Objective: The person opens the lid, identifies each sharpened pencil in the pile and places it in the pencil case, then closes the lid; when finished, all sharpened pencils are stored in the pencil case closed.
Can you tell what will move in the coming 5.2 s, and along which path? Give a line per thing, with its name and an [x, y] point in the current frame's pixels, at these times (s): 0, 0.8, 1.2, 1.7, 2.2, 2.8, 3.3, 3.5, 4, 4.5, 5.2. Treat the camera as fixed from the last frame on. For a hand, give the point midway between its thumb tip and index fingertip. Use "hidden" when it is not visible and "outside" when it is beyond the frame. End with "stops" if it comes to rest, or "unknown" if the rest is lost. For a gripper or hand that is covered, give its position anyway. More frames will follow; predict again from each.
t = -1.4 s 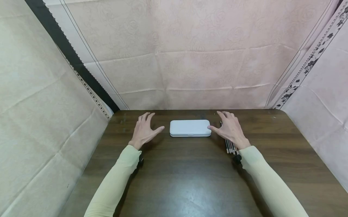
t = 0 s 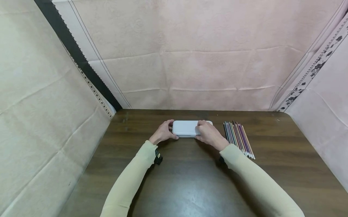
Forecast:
white pencil case lid: [192, 128] [192, 127] [192, 123] [193, 118] [192, 114] stops
right hand: [195, 134] [195, 135] [203, 128] [209, 116] [211, 111] [210, 110] [222, 115] [229, 119] [245, 134] [248, 141] [249, 144]

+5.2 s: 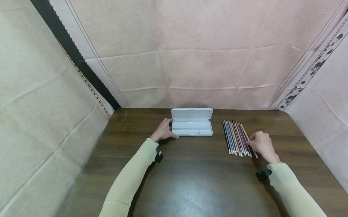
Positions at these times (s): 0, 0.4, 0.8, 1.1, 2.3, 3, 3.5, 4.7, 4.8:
yellow pencil: [249, 141] [249, 138] [237, 132] [226, 131] [194, 127] [191, 127] stops
right hand: [248, 143] [248, 139] [237, 135] [226, 133] [195, 126] [193, 126] [193, 127] [224, 125] [228, 126]

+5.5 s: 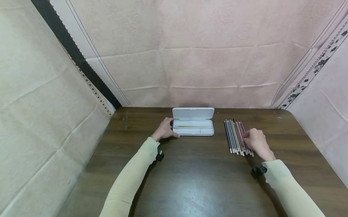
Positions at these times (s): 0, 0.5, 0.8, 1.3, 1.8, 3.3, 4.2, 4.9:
purple and white striped pencil: [246, 138] [246, 138] [246, 138] [241, 135] [227, 135] [192, 125] stops
right hand: [243, 139] [247, 142] [245, 141] [239, 137] [225, 135] [195, 124] [195, 123] [215, 124]

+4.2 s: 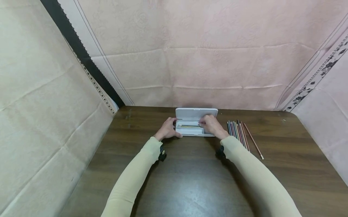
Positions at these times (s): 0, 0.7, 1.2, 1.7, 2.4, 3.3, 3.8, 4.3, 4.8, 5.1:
pale yellow striped pencil: hidden hidden hidden [244, 139] [244, 139] [242, 136] [229, 134] [211, 127] [197, 124] [196, 124]
right hand: [198, 124] [219, 125] [237, 135] [245, 141] [246, 142] [241, 140] [228, 135] [212, 128] [200, 125] [197, 124]

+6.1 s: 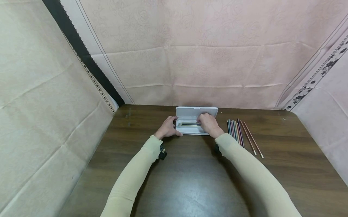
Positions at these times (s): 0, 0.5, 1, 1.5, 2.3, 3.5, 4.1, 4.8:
red striped pencil: hidden hidden hidden hidden [239, 138] [240, 138] [240, 137] [225, 135]
right hand: [199, 123] [199, 122] [211, 123] [225, 129] [239, 143] [242, 144] [237, 141] [225, 136]

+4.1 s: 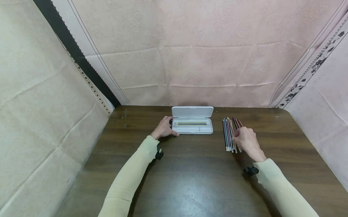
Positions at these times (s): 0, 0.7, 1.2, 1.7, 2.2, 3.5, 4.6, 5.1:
red striped pencil: [235, 135] [221, 133] [207, 128] [197, 124] [193, 122] stops
right hand: [233, 139] [220, 134] [209, 129] [201, 125] [197, 122] [196, 121] [207, 122] [219, 126]

